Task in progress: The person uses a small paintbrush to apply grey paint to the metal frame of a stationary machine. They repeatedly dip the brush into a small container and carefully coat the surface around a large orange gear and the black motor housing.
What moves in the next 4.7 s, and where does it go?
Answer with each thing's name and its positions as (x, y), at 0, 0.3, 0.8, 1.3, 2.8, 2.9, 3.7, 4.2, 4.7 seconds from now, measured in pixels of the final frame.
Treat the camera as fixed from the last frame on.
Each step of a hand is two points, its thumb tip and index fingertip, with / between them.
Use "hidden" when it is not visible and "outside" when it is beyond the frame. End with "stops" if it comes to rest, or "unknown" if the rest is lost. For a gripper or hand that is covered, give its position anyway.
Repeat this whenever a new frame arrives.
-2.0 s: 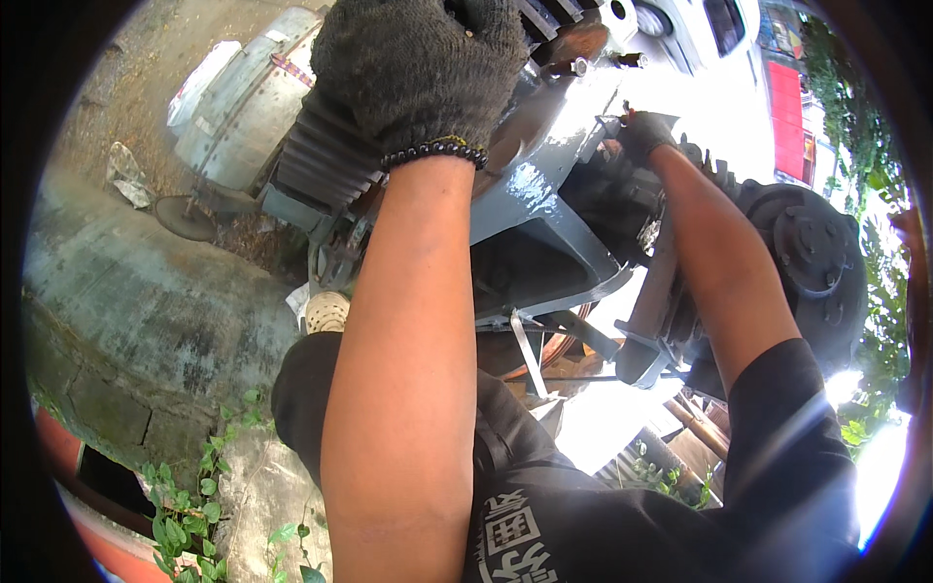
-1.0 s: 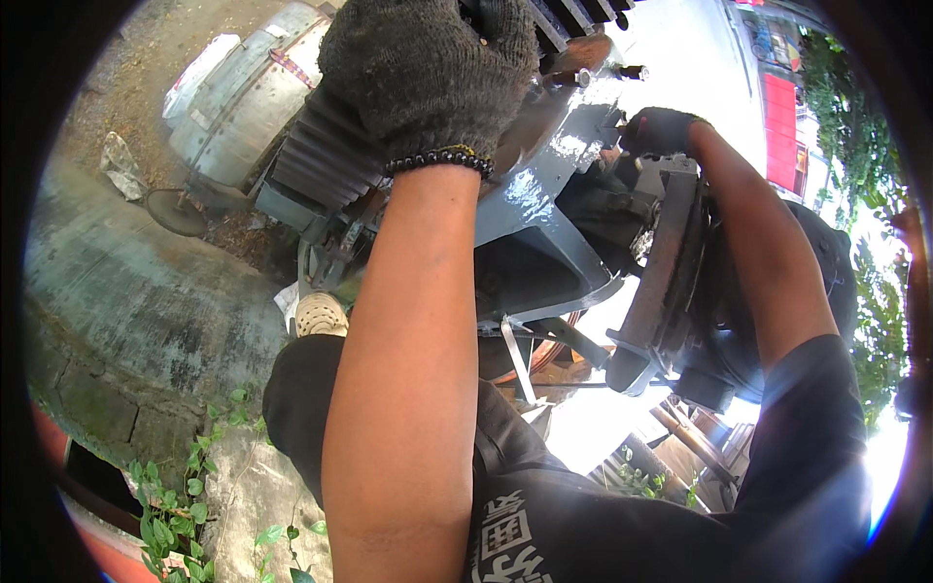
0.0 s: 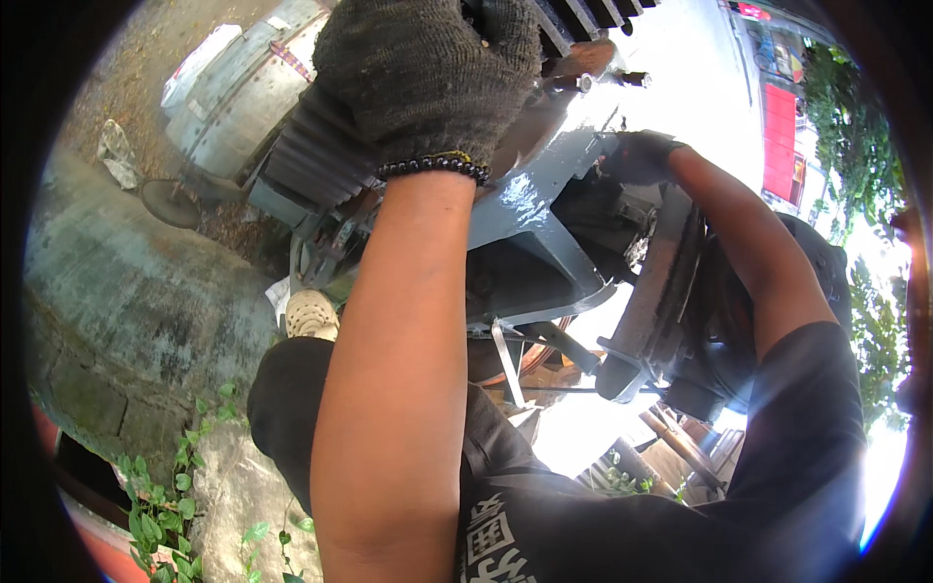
small paintbrush with red-tipped wooden handle: (606, 154) (608, 158) (609, 164) (611, 169) hidden hidden (627, 173) (613, 179) (600, 201)
right hand: (601, 159)/(618, 174) (654, 183)/(662, 181) (646, 174)/(649, 177) (609, 174)/(617, 178) (619, 185)/(622, 187) (624, 180)/(625, 183) (631, 182)/(637, 185) (614, 190)/(610, 190) (607, 206)/(600, 203)

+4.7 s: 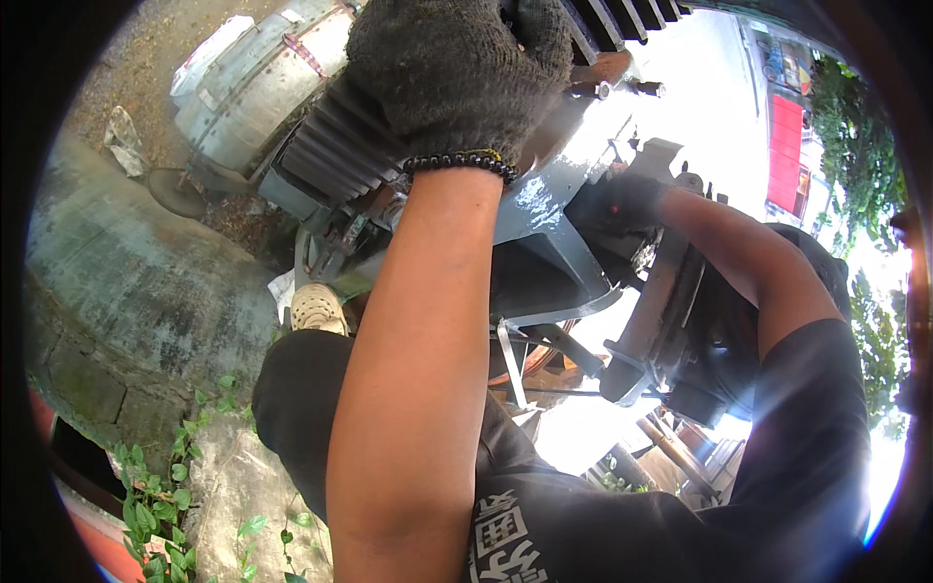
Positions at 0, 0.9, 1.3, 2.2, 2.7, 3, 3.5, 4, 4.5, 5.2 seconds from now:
small paintbrush with red-tipped wooden handle: (605, 206) hidden hidden (590, 180) (583, 183) (584, 182) (585, 181) (580, 199) (568, 192) (567, 353)
left hand: outside outside outside outside outside outside outside outside (517, 1)/outside (516, 2)/outside
right hand: (612, 210)/(605, 208) (598, 206)/(600, 200) (597, 202)/(599, 195) (604, 197)/(608, 191) (593, 195)/(603, 193) (590, 204)/(591, 193) (600, 199)/(601, 193) (585, 201)/(599, 194) (567, 191)/(581, 184) (540, 398)/(553, 347)

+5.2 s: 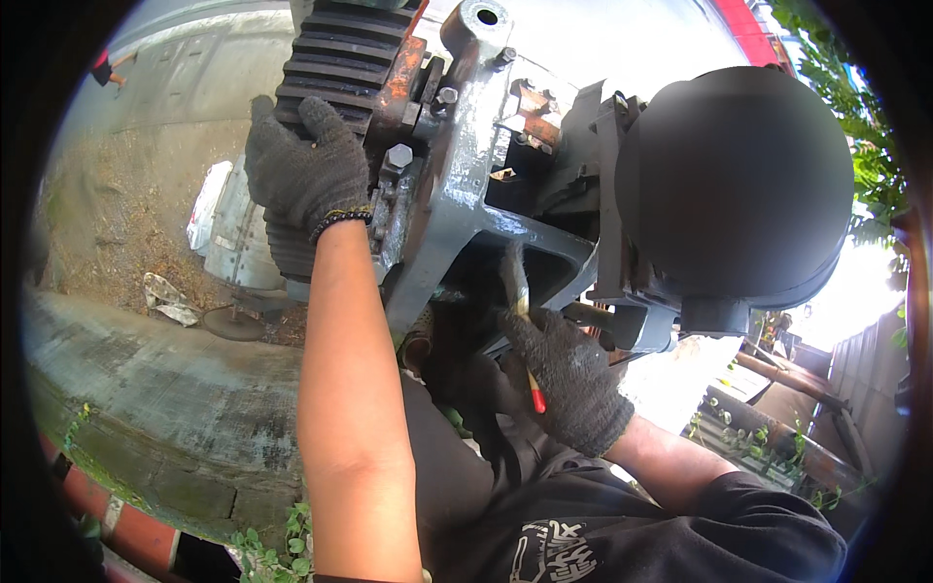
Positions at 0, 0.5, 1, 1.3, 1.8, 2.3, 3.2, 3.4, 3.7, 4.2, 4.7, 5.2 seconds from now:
small paintbrush with red-tipped wooden handle: (522, 318) (536, 351) (517, 372) (504, 346) (486, 354) (484, 365) (548, 370) (551, 370) (553, 365) (543, 366) (537, 374) (565, 297)
left hand: (323, 99)/(272, 106) (308, 103)/(268, 108) (307, 101)/(272, 97) (321, 89)/(283, 89) (323, 94)/(290, 94) (307, 79)/(264, 68) (314, 81)/(295, 84) (309, 84)/(297, 81) (297, 81)/(280, 65) (315, 79)/(228, 74) (333, 85)/(262, 64) (335, 83)/(263, 65)
right hand: (514, 367)/(505, 318) (534, 396)/(529, 355) (506, 382)/(511, 354) (490, 371)/(499, 343) (470, 385)/(481, 360) (468, 389)/(482, 369) (542, 389)/(552, 373) (550, 387)/(556, 369) (552, 383)/(558, 365) (540, 383)/(547, 366) (528, 389)/(540, 373) (551, 316)/(575, 297)

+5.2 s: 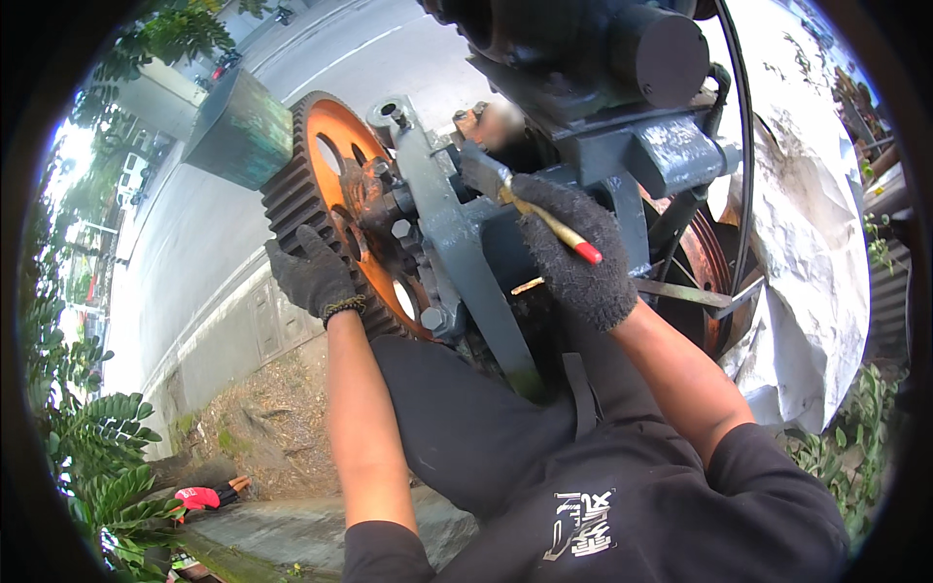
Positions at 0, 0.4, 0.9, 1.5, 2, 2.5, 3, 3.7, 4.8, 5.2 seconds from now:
small paintbrush with red-tipped wooden handle: (518, 201) (567, 253) (584, 295) (656, 252) (536, 321) (520, 281) (584, 317) (578, 278) (463, 154) (470, 174)
green plastic tub of grey paint: (238, 130) (238, 130) (233, 118) (254, 180) (435, 368) (469, 325) (480, 343) (427, 322) (299, 322) (296, 333)
left hand: (306, 223)/(269, 245) (278, 157)/(196, 216) (263, 116)/(207, 129) (283, 231)/(209, 215) (416, 389)/(348, 310) (445, 370)/(385, 283) (466, 393)/(402, 297) (404, 377)/(338, 319) (320, 368)/(276, 369) (301, 390)/(266, 383)
right hand: (530, 229)/(524, 193) (579, 276)/(573, 245) (600, 321)/(593, 294) (710, 289)/(695, 248) (564, 336)/(541, 285) (555, 309)/(510, 286) (643, 348)/(590, 350) (599, 281)/(592, 244) (459, 159)/(470, 167) (467, 171)/(468, 173)

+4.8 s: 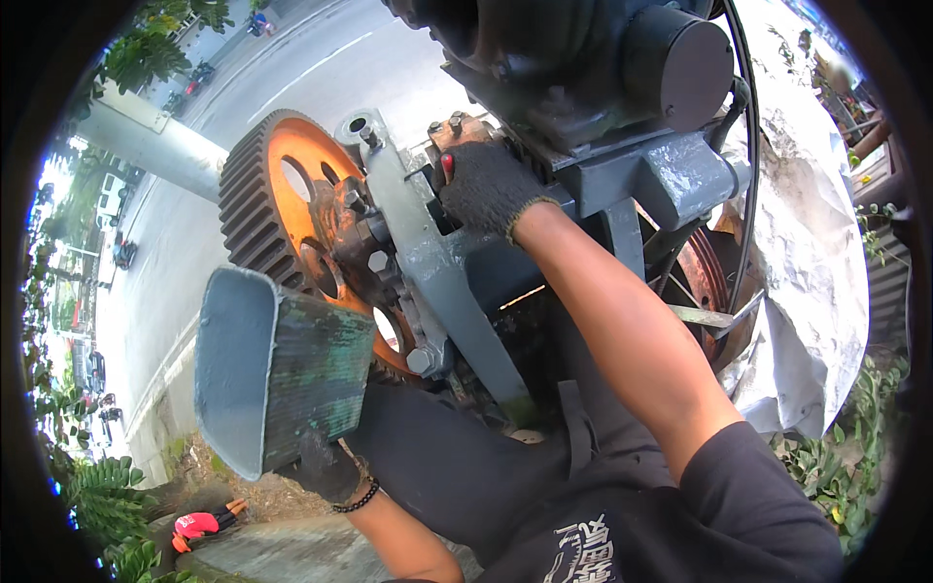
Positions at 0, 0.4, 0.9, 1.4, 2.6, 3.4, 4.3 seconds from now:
small paintbrush with red-tipped wooden handle: (446, 172) (455, 192) (452, 202) (463, 206) (470, 169) (462, 154) hidden
green plastic tub of grey paint: (280, 372) (276, 389) (276, 386) (268, 397) (270, 389) (274, 391) (284, 392)
left hand: (308, 412)/(263, 417) (291, 440)/(254, 433) (296, 431)/(263, 430) (298, 446)/(260, 451) (300, 431)/(267, 428) (296, 441)/(270, 433) (304, 442)/(286, 427)
right hand: (443, 178)/(455, 186) (451, 190)/(453, 191) (454, 199)/(452, 197) (465, 215)/(455, 204) (467, 174)/(475, 171) (453, 148)/(460, 158) (450, 141)/(455, 136)

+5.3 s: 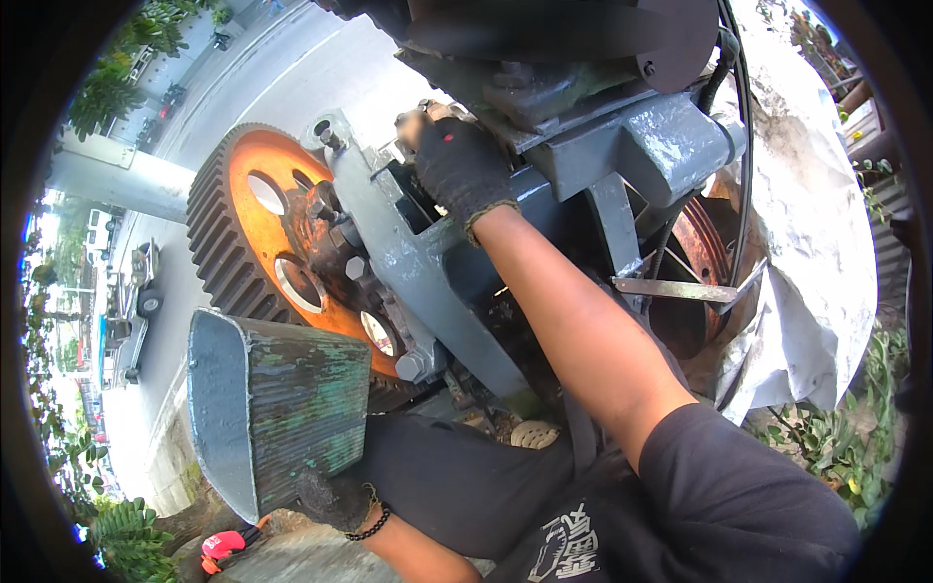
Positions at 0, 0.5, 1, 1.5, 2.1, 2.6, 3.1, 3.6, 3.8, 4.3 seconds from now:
small paintbrush with red-tipped wooden handle: (445, 138) (434, 134) (421, 131) (437, 215) (555, 317) (606, 336) (754, 328) (836, 269) (828, 262) (818, 260)
green plastic tub of grey paint: (274, 410) (274, 409) (283, 396) (298, 376) (304, 362) (297, 371) (292, 377) (298, 367) (298, 370) (295, 376)
left hand: (305, 467)/(276, 452) (302, 458)/(271, 445) (316, 439)/(267, 450) (340, 429)/(287, 444) (362, 420)/(303, 430) (323, 421)/(273, 418) (319, 422)/(260, 409) (309, 416)/(258, 408) stops
right hand: (416, 145)/(429, 140) (410, 143)/(423, 137) (403, 128)/(404, 122) (429, 214)/(431, 202) (578, 340)/(564, 315) (606, 377)/(607, 330) (767, 354)/(763, 322) (845, 292)/(846, 271) (835, 288)/(835, 257) (823, 290)/(825, 252)

